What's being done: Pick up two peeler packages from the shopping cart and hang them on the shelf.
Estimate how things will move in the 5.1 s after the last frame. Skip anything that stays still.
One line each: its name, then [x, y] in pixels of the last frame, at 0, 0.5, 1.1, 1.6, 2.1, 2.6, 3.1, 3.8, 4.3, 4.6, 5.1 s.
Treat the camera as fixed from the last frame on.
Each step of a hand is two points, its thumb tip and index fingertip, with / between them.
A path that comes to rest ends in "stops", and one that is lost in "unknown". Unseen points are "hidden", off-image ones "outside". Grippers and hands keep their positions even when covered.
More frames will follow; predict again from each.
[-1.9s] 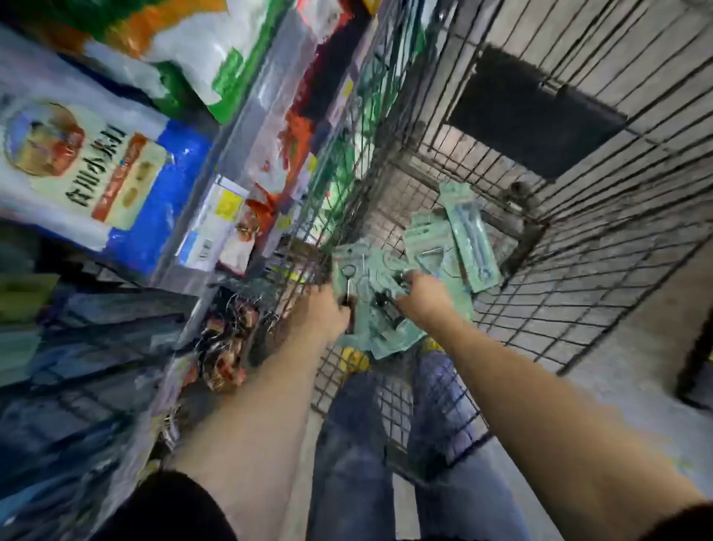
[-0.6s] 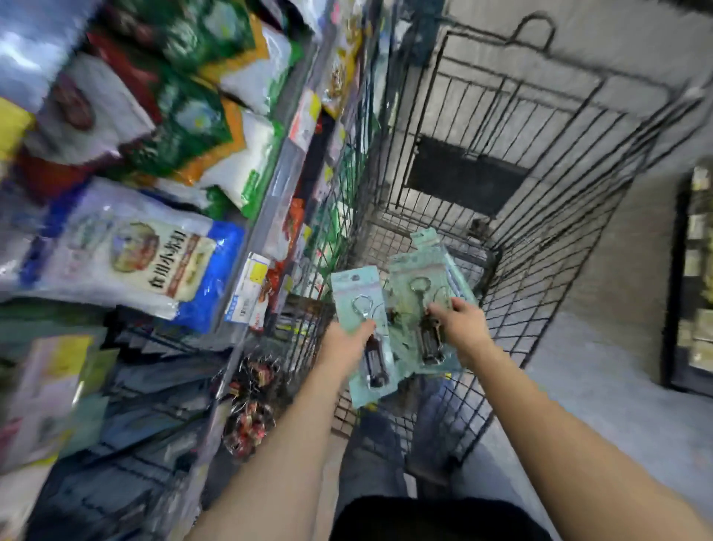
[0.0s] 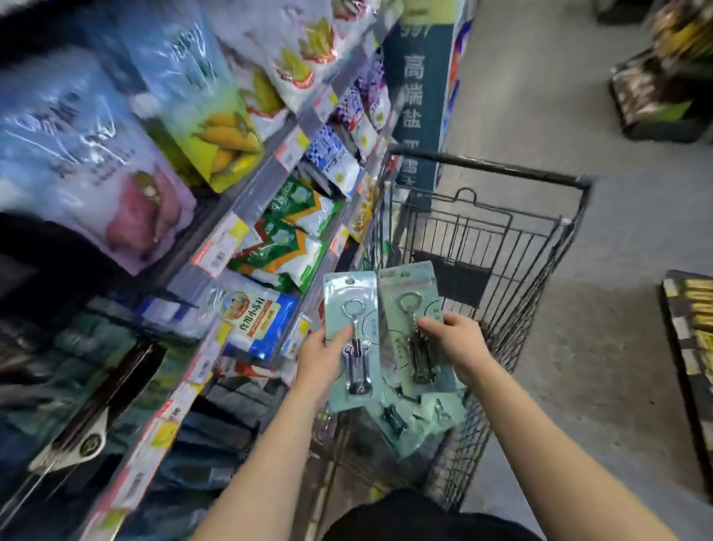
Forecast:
mint-green corkscrew package: [416, 330] [429, 390] outside hidden hidden hidden hidden hidden hidden hidden hidden
mint-green corkscrew package: [353, 339] [326, 442] hidden hidden hidden hidden hidden hidden hidden hidden hidden
left hand: [348, 326]/[346, 321] [306, 425]/[303, 419] unknown
right hand: [416, 321]/[428, 337] [407, 358]/[409, 353] outside unknown

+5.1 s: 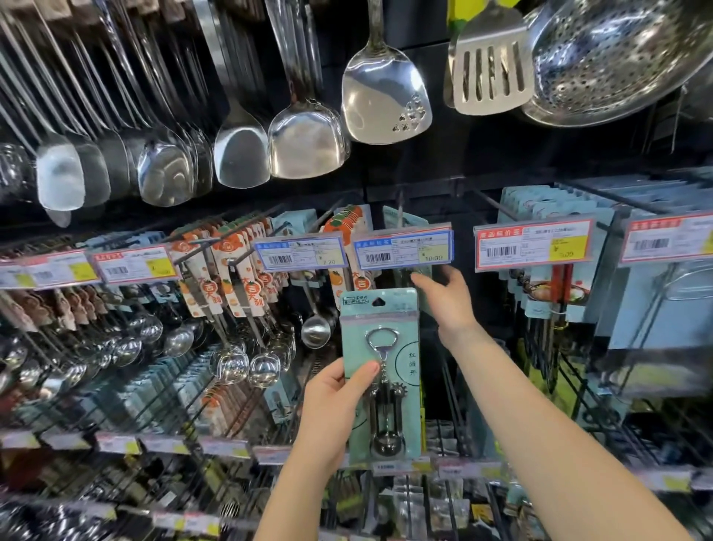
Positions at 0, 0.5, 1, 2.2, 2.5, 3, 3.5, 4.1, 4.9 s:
mint-green corkscrew package: [408, 268] [401, 251] [401, 251] [401, 251] [401, 251] hidden hidden hidden hidden
mint-green corkscrew package: [383, 375] [403, 358] [409, 335] [414, 342] [408, 324] [411, 285] [398, 284] hidden hidden
left hand: [372, 366]/[379, 355] [395, 351]/[389, 342] [406, 403]/[399, 371] [399, 388]/[406, 368] [401, 363]/[402, 351] [396, 341]/[377, 331] [469, 355]/[464, 330] outside outside
right hand: [408, 274]/[427, 267] [422, 339]/[411, 324] [430, 313]/[420, 302] [430, 300]/[424, 292] [420, 283]/[418, 287] [416, 256]/[423, 259] [495, 335]/[499, 312] outside unknown

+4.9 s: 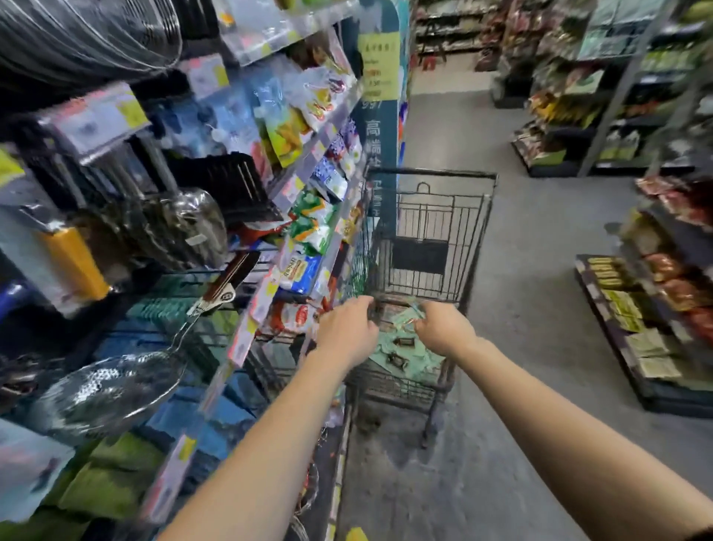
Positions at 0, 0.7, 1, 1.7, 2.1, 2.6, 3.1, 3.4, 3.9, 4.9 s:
mint-green corkscrew package: [403, 340] [403, 340] [403, 340] [392, 340] [399, 328] [414, 292] [407, 229] [401, 216] [336, 278] hidden
mint-green corkscrew package: [396, 360] [396, 360] [396, 360] [386, 359] [384, 349] [391, 306] [377, 251] [372, 249] [308, 360] hidden
left hand: [371, 320]/[369, 296] [388, 290]/[381, 289] [391, 301]/[383, 303] [390, 349]/[372, 362] [384, 345]/[372, 345] [386, 302]/[382, 304] [371, 249]/[364, 250] [363, 248]/[350, 251] [293, 367]/[268, 381] unknown
right hand: [420, 321]/[419, 313] [426, 299]/[425, 301] [421, 302]/[419, 304] [391, 342]/[393, 333] [401, 324]/[399, 322] [413, 286]/[419, 292] [407, 231]/[404, 232] [397, 220]/[394, 220] [323, 275]/[306, 274] unknown

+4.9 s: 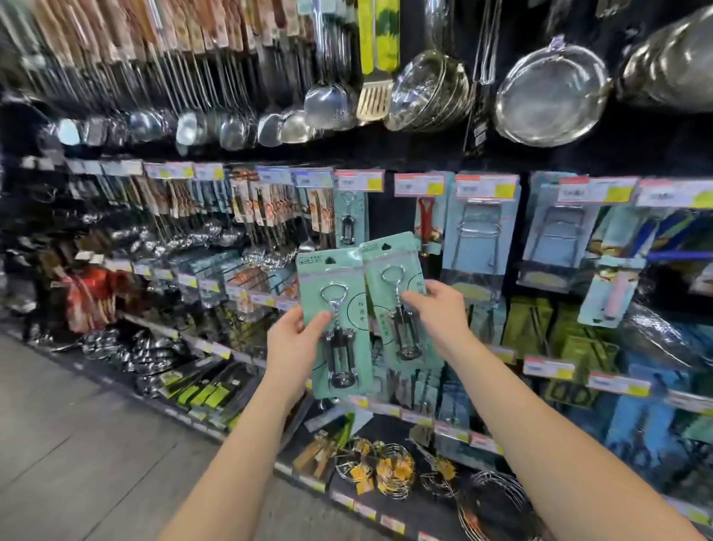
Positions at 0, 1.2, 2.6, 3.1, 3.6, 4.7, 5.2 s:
mint-green corkscrew package: [399, 301] [324, 232] [346, 201] [325, 183] [325, 183] hidden hidden
mint-green corkscrew package: [336, 322] [298, 254] [308, 249] [321, 240] [323, 232] [344, 219] [344, 219]
left hand: [327, 315]/[329, 306] [291, 244]/[294, 242] [301, 239]/[304, 232] [313, 228]/[316, 221] [312, 242]/[314, 230] [347, 260]/[352, 244] [485, 314]/[501, 292]
right hand: [403, 292]/[406, 290] [319, 218]/[335, 219] [346, 210]/[353, 216] [327, 230]/[328, 222] [329, 220]/[330, 211] [371, 251]/[382, 251] [525, 329]/[537, 328]

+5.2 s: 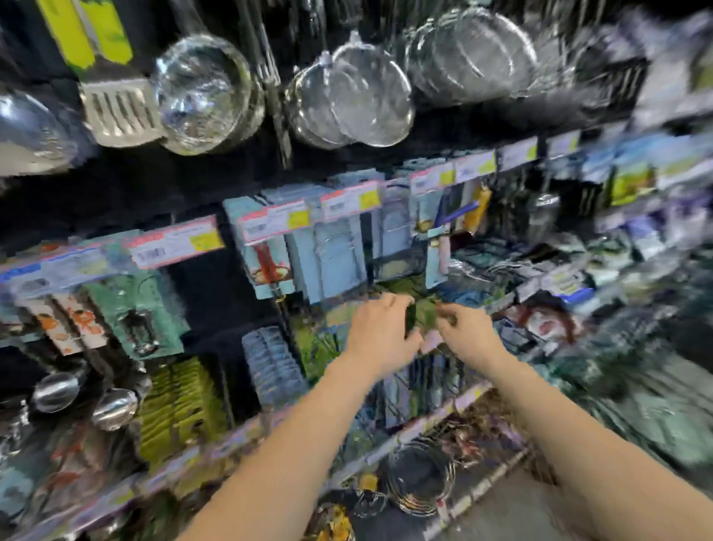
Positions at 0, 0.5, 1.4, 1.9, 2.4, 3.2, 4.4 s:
mint-green corkscrew package: hidden hidden [626, 426] [626, 426] [626, 426] [621, 427] [686, 328]
mint-green corkscrew package: hidden hidden [613, 433] [613, 433] [613, 433] [605, 430] [636, 327]
left hand: [418, 327]/[408, 297] [639, 339]/[620, 313] [662, 322]/[655, 316] [655, 348]/[636, 346] [633, 389]/[619, 390] [606, 417]/[595, 416] [630, 318]/[622, 318]
right hand: [439, 318]/[438, 311] [698, 345]/[691, 338] outside [701, 374]/[697, 379] [669, 399]/[665, 402] [615, 420]/[630, 422] [688, 324]/[685, 322]

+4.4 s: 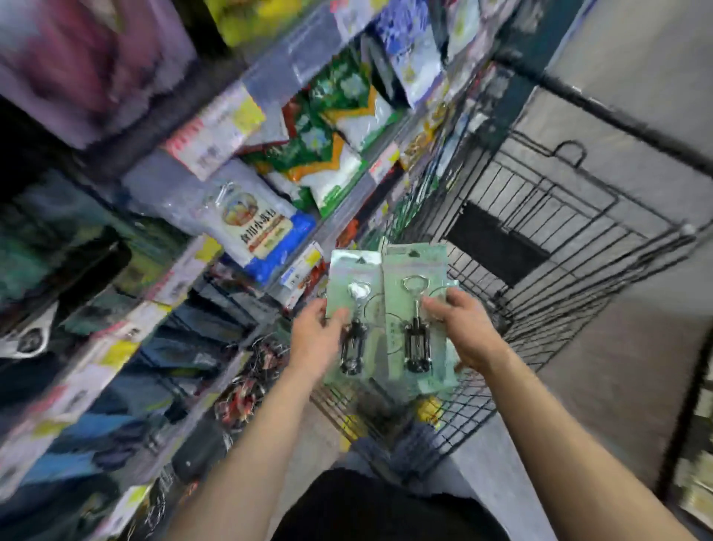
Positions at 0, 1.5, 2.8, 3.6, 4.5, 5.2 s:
mint-green corkscrew package: [418, 318] outside hidden hidden hidden hidden
right hand: [424, 304]/[419, 301] outside unknown

